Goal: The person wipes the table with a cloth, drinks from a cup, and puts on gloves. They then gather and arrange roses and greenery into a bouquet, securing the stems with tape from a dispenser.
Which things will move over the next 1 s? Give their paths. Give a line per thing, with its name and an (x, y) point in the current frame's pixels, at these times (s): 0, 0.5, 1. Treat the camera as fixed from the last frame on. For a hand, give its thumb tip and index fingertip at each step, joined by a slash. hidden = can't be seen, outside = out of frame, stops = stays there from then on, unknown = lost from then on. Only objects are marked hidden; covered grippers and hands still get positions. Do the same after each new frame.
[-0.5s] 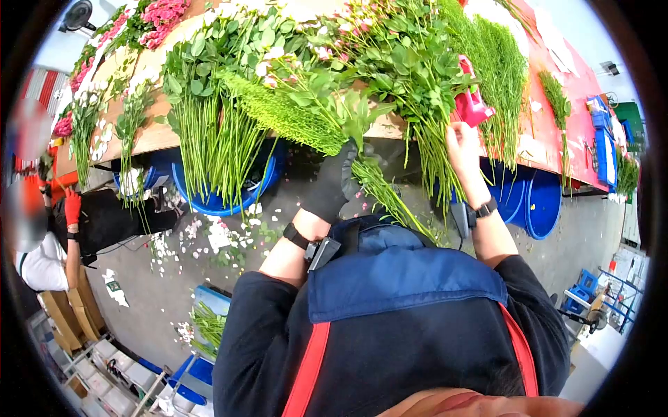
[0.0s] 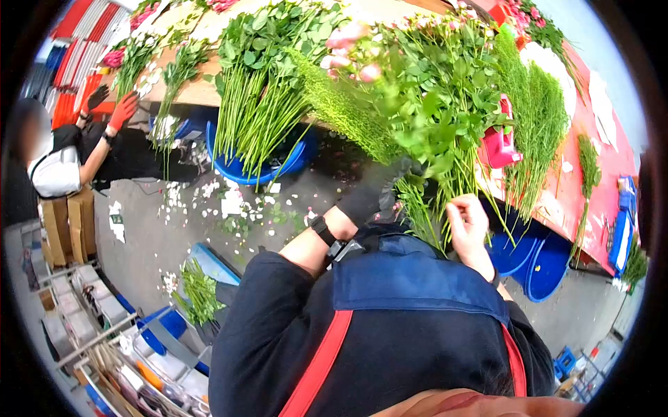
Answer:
bouquet of pink roses and greenery: (381, 136) (281, 163) (193, 149)
left hand: (404, 158)/(418, 164) (303, 163)/(320, 173) (199, 152)/(216, 152)
right hand: (449, 205)/(452, 204) (404, 174)/(411, 159) (272, 122)/(287, 124)

